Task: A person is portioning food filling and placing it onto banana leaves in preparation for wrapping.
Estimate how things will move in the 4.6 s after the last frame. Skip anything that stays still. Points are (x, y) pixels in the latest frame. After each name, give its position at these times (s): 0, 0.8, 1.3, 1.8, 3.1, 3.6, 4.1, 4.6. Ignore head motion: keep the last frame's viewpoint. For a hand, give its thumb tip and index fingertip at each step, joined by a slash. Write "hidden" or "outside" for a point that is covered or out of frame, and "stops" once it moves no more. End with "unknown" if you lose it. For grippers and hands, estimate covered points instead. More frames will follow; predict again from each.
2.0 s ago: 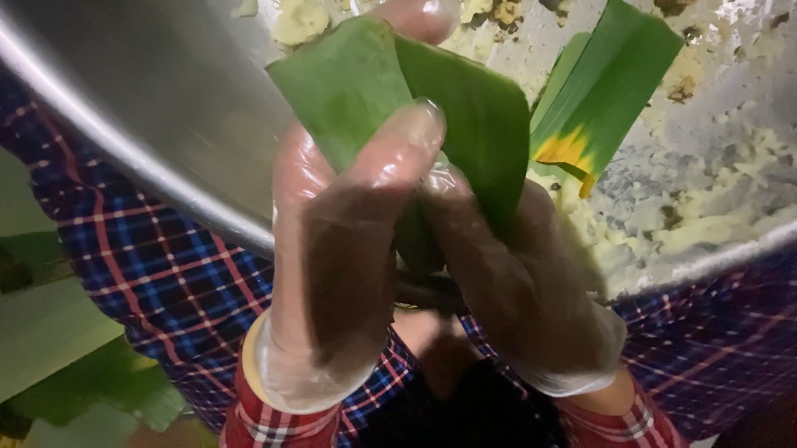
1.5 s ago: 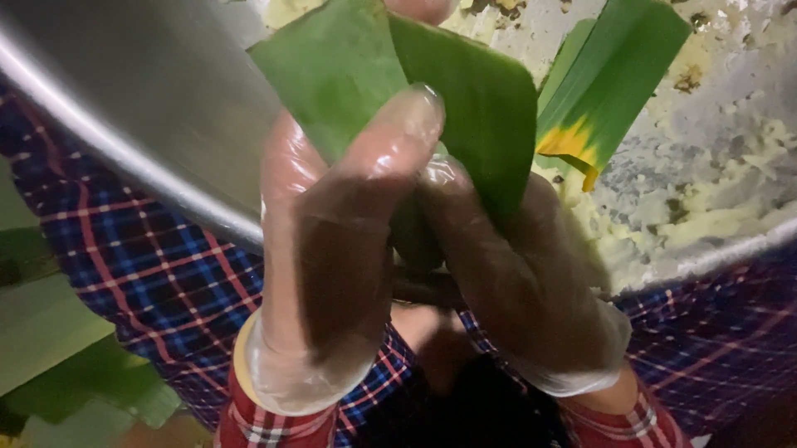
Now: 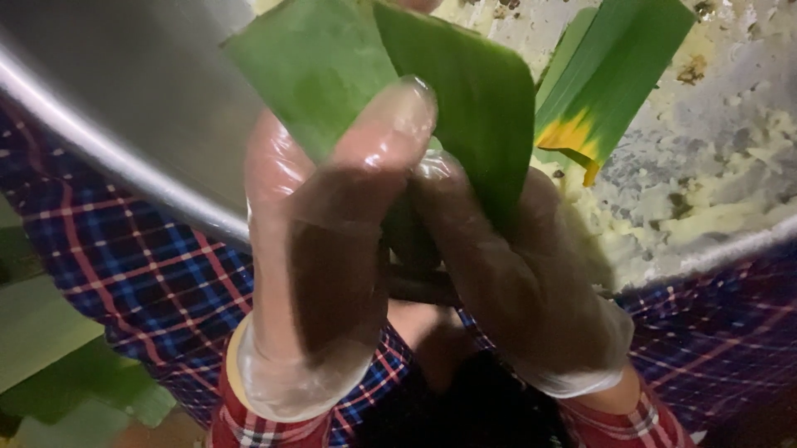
folded banana leaf parcel: (398, 102) (393, 100) (390, 113) (368, 95) (392, 64) (361, 92) hidden hidden
left hand: (405, 136)/(432, 32) (407, 140)/(423, 15) (398, 134)/outside (388, 81)/outside outside outside/(385, 95) outside outside
right hand: (429, 179)/(417, 242) (421, 181)/(411, 250) (424, 173)/(413, 246) (415, 165)/(377, 60) (418, 125)/(388, 39) (385, 142)/(389, 101) unknown

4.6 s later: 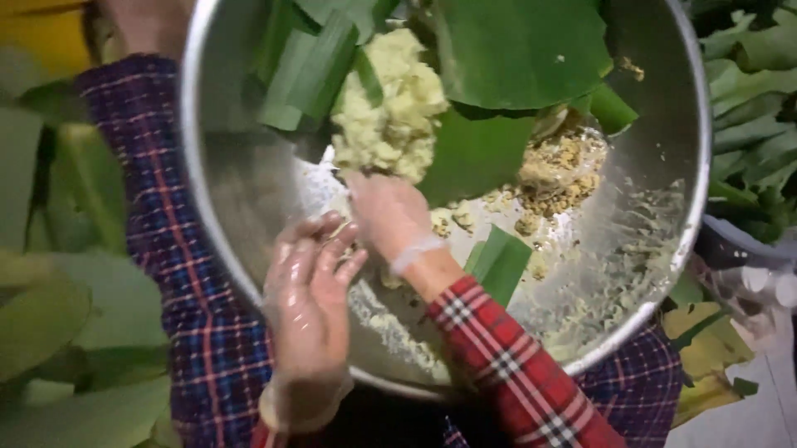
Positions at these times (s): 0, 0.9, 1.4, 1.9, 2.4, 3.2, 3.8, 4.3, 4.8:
pale yellow dough portion: hidden hidden hidden (449, 323) (340, 271) (365, 276) (381, 295) (371, 297) (366, 315)
left hand: (309, 247)/(317, 226) (316, 265)/(296, 241) (325, 250)/(309, 232) (361, 261)/(353, 223) (326, 254)/(332, 218) (352, 249)/(370, 241) (374, 293)/(377, 216) (333, 249)/(372, 211) (386, 287)/(384, 263)
right hand: (362, 204)/(367, 197) (340, 240)/(340, 238) (428, 335)/(432, 337) (433, 304)/(411, 299) (352, 306)/(345, 246) (386, 282)/(364, 242) (380, 321)/(377, 253) (363, 336)/(361, 252) (349, 316)/(356, 238)

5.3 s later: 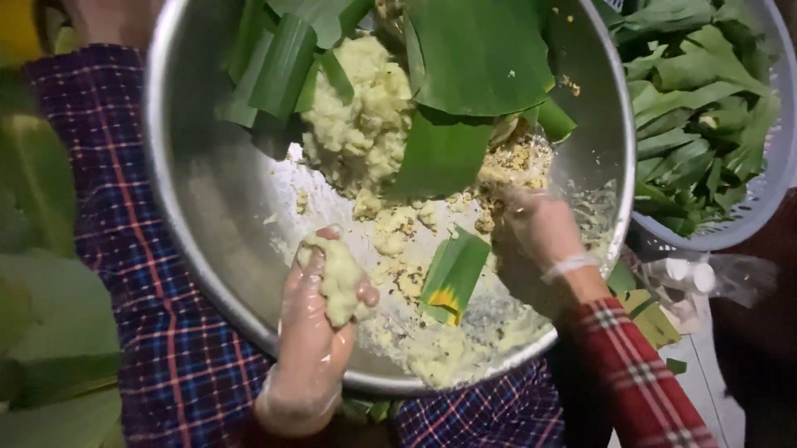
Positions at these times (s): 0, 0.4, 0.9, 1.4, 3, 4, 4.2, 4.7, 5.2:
curled green banana leaf wrapper: (270, 71) (270, 71) (270, 71) (270, 71) (267, 39) (369, 268) (361, 268) (392, 262) (388, 267)
pale yellow dough portion: (335, 276) (357, 258) (368, 235) (350, 250) (388, 327) (373, 257) (374, 262) (387, 273) (387, 273)
left hand: (318, 253)/(339, 233) (366, 268)/(350, 219) (358, 238)/(368, 211) (323, 228)/(365, 200) (271, 70)/(255, 57) (360, 263)/(387, 253) (339, 257)/(368, 229) (389, 293)/(372, 236) (352, 251)/(374, 242)
right hand: (511, 218)/(501, 202) (511, 217)/(493, 203) (379, 270)/(375, 258) (334, 272)/(337, 210) (387, 352)/(375, 302) (394, 286)/(378, 235) (374, 305)/(380, 238) (398, 319)/(394, 274) (398, 311)/(398, 299)

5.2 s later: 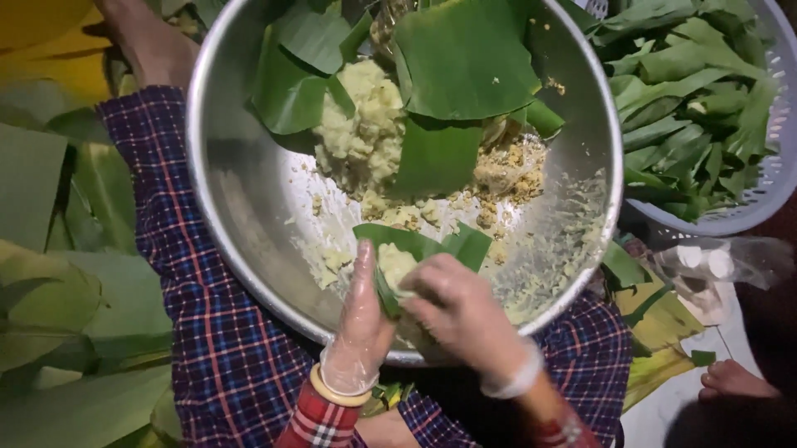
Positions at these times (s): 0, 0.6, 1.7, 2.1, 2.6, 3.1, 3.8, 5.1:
curled green banana leaf wrapper: (394, 259) (405, 266) (413, 285) (394, 278) (387, 266) (371, 264) (358, 254) (372, 272)
pale yellow dough portion: (395, 268) hidden (404, 295) (397, 289) (389, 282) (377, 278) (375, 266) hidden
left hand: (362, 247)/(384, 244) (376, 259)/(392, 246) (387, 322)/(374, 249) (382, 245)/(395, 247) (353, 248)/(378, 233) (354, 250)/(359, 246) (357, 274)/(352, 245) (373, 254)/(392, 254)
right hand: (406, 300)/(405, 288) (402, 332)/(388, 280) (468, 324)/(456, 269) (401, 281)/(395, 271) (416, 334)/(402, 294) (444, 329)/(437, 319) (391, 302)/(386, 272) (388, 290)/(375, 272)

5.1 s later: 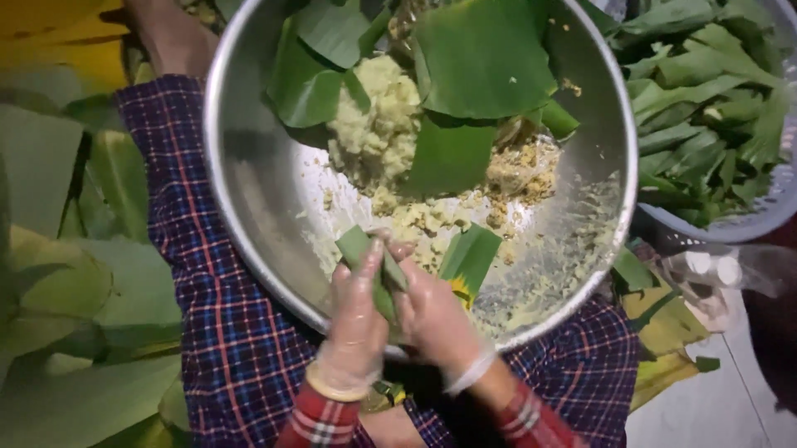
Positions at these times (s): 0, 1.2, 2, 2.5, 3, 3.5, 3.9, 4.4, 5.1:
yellow-tipped banana leaf scrap: (468, 263) (468, 263) (468, 263) (468, 263) (468, 263) (520, 193) stops
pale yellow dough portion: hidden hidden hidden hidden hidden (438, 317) (435, 334) (397, 309) (390, 290)
left hand: (374, 250)/(392, 251) (336, 241)/(352, 267) (318, 253)/(332, 239) (326, 246)/(333, 226) (329, 246)/(332, 227) (336, 251)/(342, 230) (338, 247)/(344, 226) (335, 248)/(340, 227) (390, 259)/(399, 226)
right hand: (388, 286)/(375, 268) (365, 284)/(376, 286) (438, 219)/(436, 225) (413, 289)/(411, 302) (382, 321)/(391, 330) (527, 207)/(515, 189) (386, 306)/(406, 313) (390, 317)/(362, 310) (391, 306)/(382, 258)

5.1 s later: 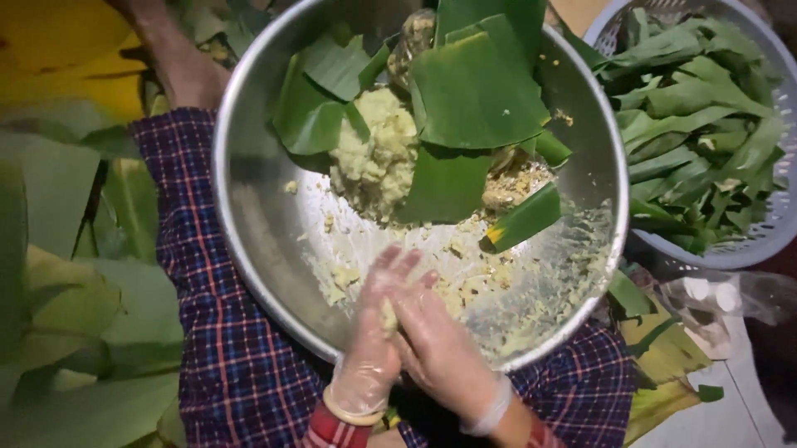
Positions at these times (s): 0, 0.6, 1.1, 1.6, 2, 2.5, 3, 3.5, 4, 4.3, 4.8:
pale yellow dough portion: (389, 316) (405, 308) (418, 293) (435, 295) (385, 299) (392, 297) (396, 295) (400, 305) (405, 291) stops
clear plastic bag with white pieces: (720, 299) (720, 299) (720, 299) (720, 299) (720, 299) (718, 293) (725, 290) (753, 296) (765, 300) stops
left hand: (390, 284)/(400, 251) (408, 291)/(417, 261) (434, 293)/(426, 260) (403, 286)/(419, 269) (370, 278)/(369, 253) (364, 275)/(365, 254) (369, 275)/(365, 253) (379, 294)/(375, 262) (383, 285)/(377, 260) stops
right hand: (391, 331)/(382, 284) (415, 302)/(407, 285) (426, 298)/(421, 303) (474, 318)/(477, 297) (619, 311)/(702, 294) (725, 290)/(785, 282) (733, 294)/(734, 302) (729, 303)/outside (699, 400)/(689, 365) outside outside

